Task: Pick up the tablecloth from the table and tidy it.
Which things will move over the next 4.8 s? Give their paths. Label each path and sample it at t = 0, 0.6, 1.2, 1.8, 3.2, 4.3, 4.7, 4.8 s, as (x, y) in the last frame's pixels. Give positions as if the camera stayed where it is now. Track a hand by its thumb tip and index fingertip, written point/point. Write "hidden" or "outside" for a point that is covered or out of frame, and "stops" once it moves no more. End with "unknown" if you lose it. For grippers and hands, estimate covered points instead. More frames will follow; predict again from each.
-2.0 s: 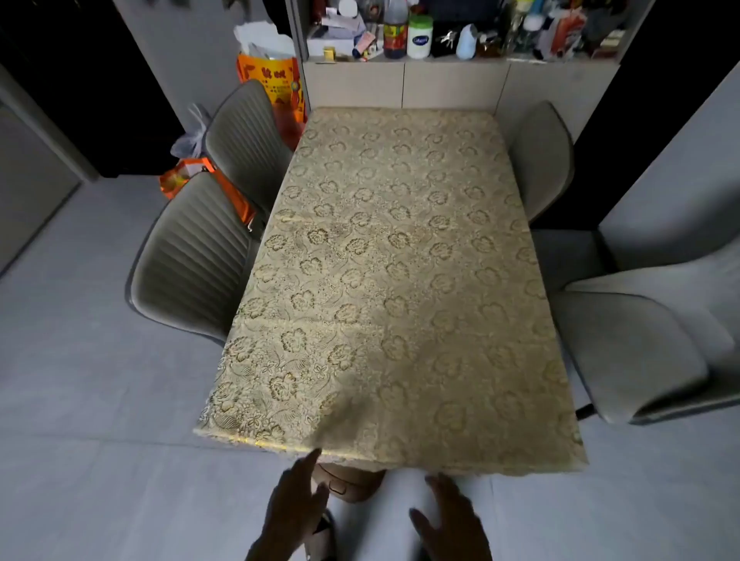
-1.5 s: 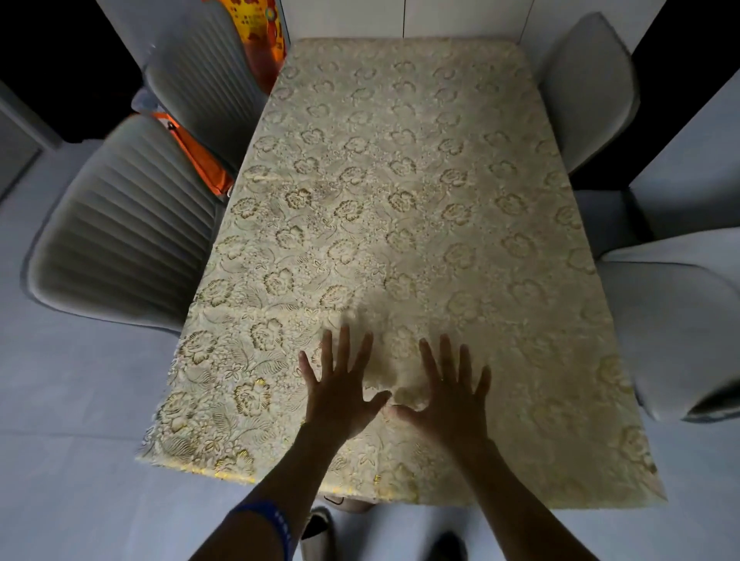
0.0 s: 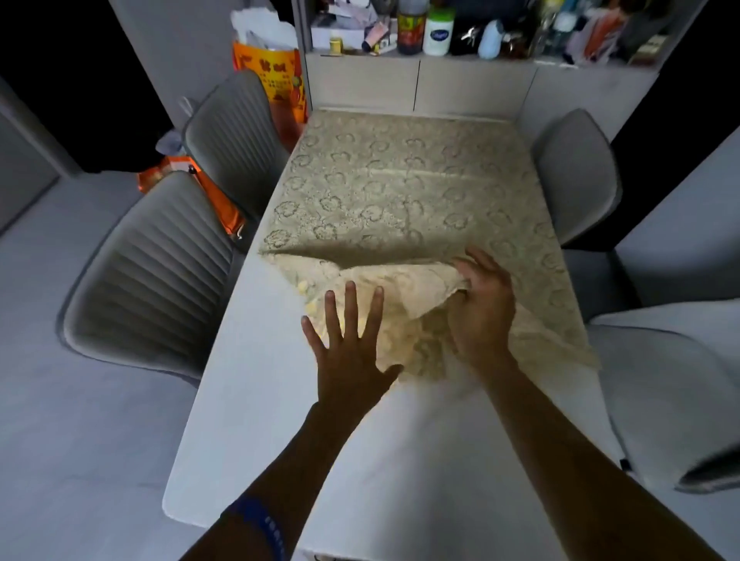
gold floral lace tablecloth: (410, 249) (410, 284) (418, 260) (421, 270) (432, 246) (416, 298) (431, 265) (426, 229)
left hand: (404, 366)/(370, 291) (400, 423)/(392, 402) (400, 344)/(401, 281) (401, 303)/(397, 296) (382, 293)/(379, 271) (366, 287)/(346, 270) (370, 229)/(357, 235) (349, 181)/(338, 186)
right hand: (463, 295)/(452, 260) (421, 446)/(413, 429) (432, 342)/(433, 301) (434, 318)/(438, 313) (459, 296)/(469, 266) (445, 281)/(445, 271) (476, 221)/(478, 220) (492, 180)/(493, 180)

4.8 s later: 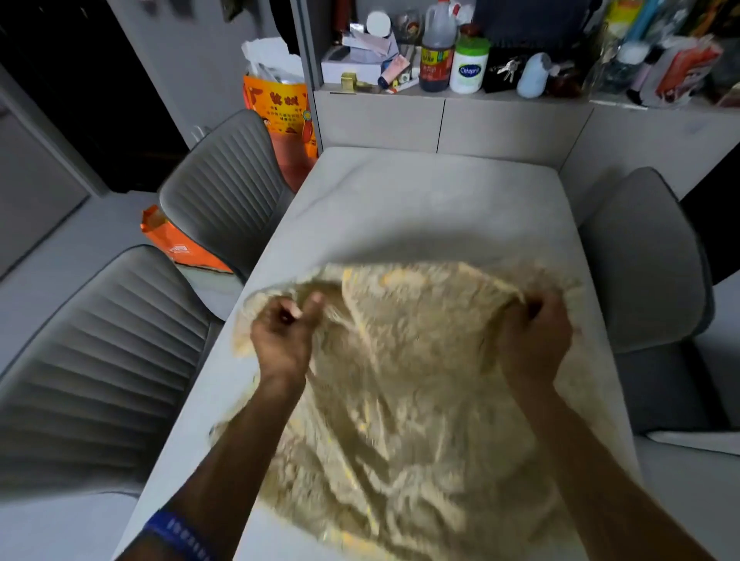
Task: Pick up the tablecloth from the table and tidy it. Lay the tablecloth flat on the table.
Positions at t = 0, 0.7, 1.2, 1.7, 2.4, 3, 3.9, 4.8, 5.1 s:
gold floral lace tablecloth: (410, 399) (428, 301) (430, 300) (435, 300) (417, 348) (416, 344) (366, 537) (397, 548) (408, 448)
left hand: (317, 299)/(296, 314) (364, 425)/(386, 381) (414, 444)/(423, 419) (402, 389)/(423, 369) (391, 414)/(368, 369) (340, 368)/(341, 376) outside outside/(417, 525) (475, 473)/(437, 405)
right hand: (519, 306)/(522, 305) (472, 438)/(471, 390) (486, 380)/(481, 367) (460, 409)/(455, 381) (467, 389)/(470, 366) (505, 369)/(496, 359) outside outside/(520, 552) (513, 513)/(543, 421)

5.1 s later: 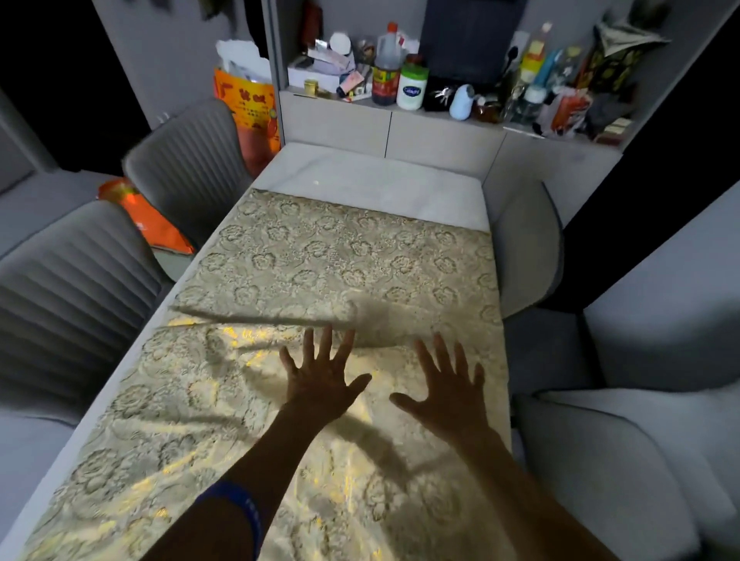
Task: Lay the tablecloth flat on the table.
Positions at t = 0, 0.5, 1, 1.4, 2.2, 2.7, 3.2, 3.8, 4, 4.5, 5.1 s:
gold floral lace tablecloth: (324, 347) (361, 298) (368, 277) (364, 281) (366, 267) (337, 312) (331, 373) (329, 462) (325, 471) (286, 500) (299, 430)
left hand: (372, 366)/(350, 320) (408, 301)/(385, 278) (410, 247)/(390, 231) (371, 266)/(353, 252) (381, 285)/(356, 269) (351, 393)/(328, 365) outside/(327, 518) outside outside outside outside
right hand: (393, 386)/(422, 329) (410, 295)/(412, 274) (410, 248)/(412, 232) (398, 266)/(398, 247) (400, 258)/(403, 240) (377, 353)/(378, 324) outside/(394, 536) outside outside outside outside

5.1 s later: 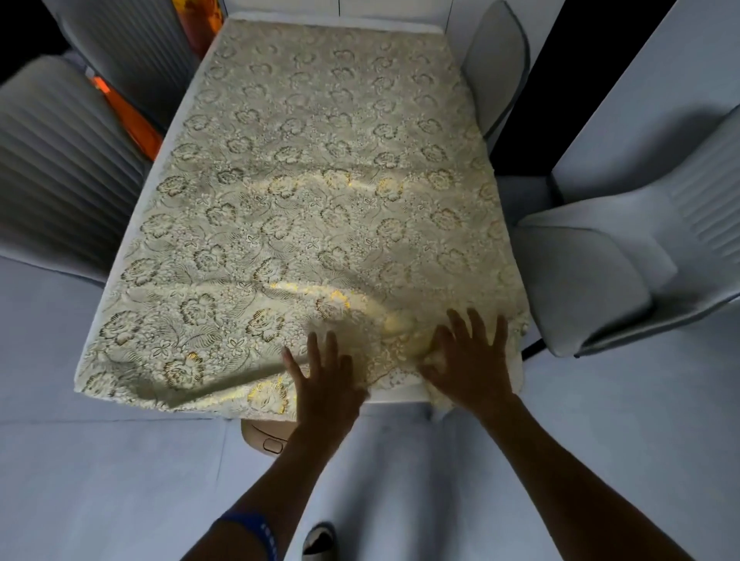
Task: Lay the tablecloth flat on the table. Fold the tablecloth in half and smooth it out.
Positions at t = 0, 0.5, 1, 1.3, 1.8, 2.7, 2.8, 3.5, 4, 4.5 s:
gold floral lace tablecloth: (318, 197) (325, 193) (360, 198) (357, 176) (321, 166) (337, 158) (341, 154) (360, 158) (359, 165) (370, 171)
left hand: (366, 388)/(341, 352) (325, 390)/(322, 376) (332, 415)/(325, 402) (339, 348)/(322, 342) (318, 280)/(316, 274) (355, 291)/(352, 270) (393, 277)/(393, 252) (474, 343)/(454, 319) (451, 331)/(451, 327) (442, 363)/(449, 344)
right hand: (427, 365)/(450, 340) (467, 389)/(462, 373) (496, 405)/(500, 390) (470, 416)/(485, 368) (472, 321)/(473, 315) (449, 285)/(447, 269) (479, 263)/(481, 246) (523, 303)/(525, 309) (519, 332)/(521, 338) (541, 339)/(547, 346)

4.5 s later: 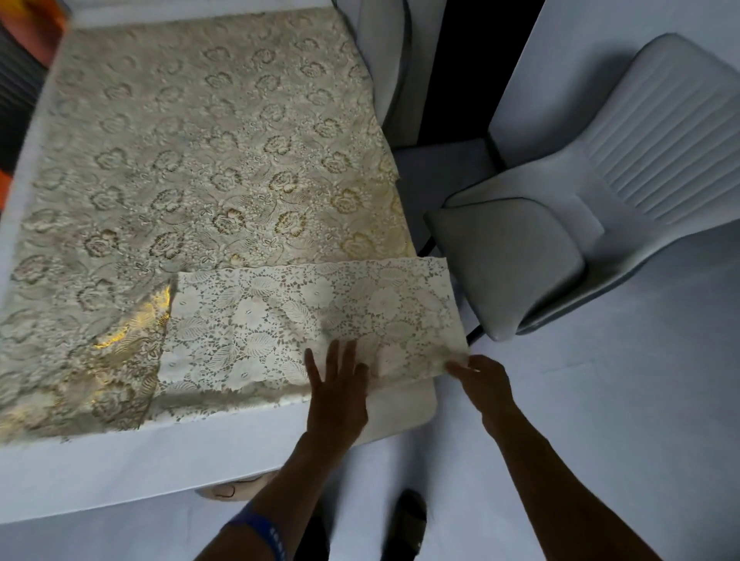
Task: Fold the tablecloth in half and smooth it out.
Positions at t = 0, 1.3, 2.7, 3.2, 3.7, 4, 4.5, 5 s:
gold floral lace tablecloth: (225, 214) (201, 223) (206, 222) (196, 230) (113, 237) (94, 233) (114, 226) (166, 215)
left hand: (346, 411)/(352, 387) (288, 404)/(268, 358) (362, 400)/(353, 364) (229, 415)/(189, 378) outside outside outside (78, 352)/(93, 304)
right hand: (449, 361)/(455, 369) (442, 372)/(441, 373) (440, 344)/(449, 333) (255, 403)/(272, 340) (73, 388)/(110, 357) (47, 360)/(63, 335) (88, 345)/(72, 332) (226, 323)/(225, 292)

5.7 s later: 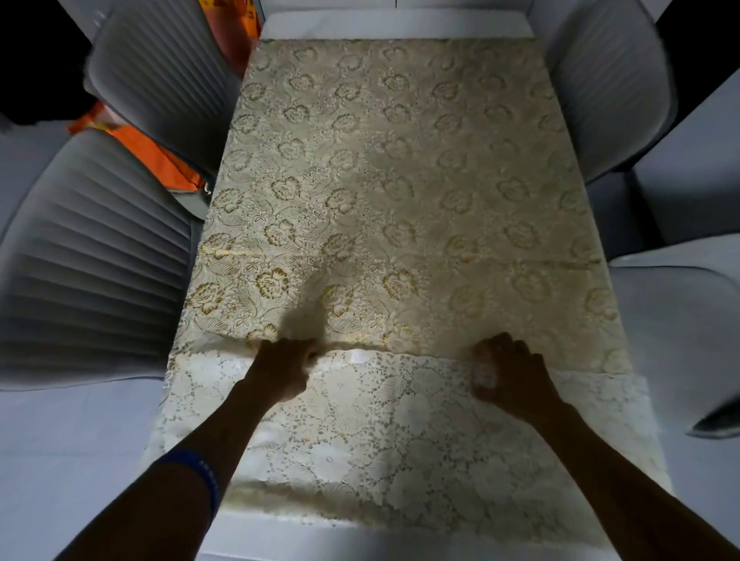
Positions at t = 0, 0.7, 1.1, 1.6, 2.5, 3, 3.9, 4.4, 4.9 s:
gold floral lace tablecloth: (402, 266) (397, 276) (396, 256) (394, 239) (391, 242) (402, 253) (392, 282) (389, 372) (388, 298)
left hand: (310, 368)/(318, 343) (290, 384)/(294, 375) (265, 335)/(278, 322) (281, 269)/(289, 248) (376, 356)/(363, 316) (360, 428)/(339, 388) (275, 486)/(297, 447) (257, 539)/(273, 524) (272, 339)/(277, 332)
right hand: (470, 388)/(478, 355) (485, 390)/(487, 375) (496, 330)/(489, 323) (508, 274)/(504, 268) (414, 332)/(429, 296) (424, 441)/(435, 402) (538, 496)/(523, 461) (575, 551)/(552, 522) (564, 364)/(558, 341)

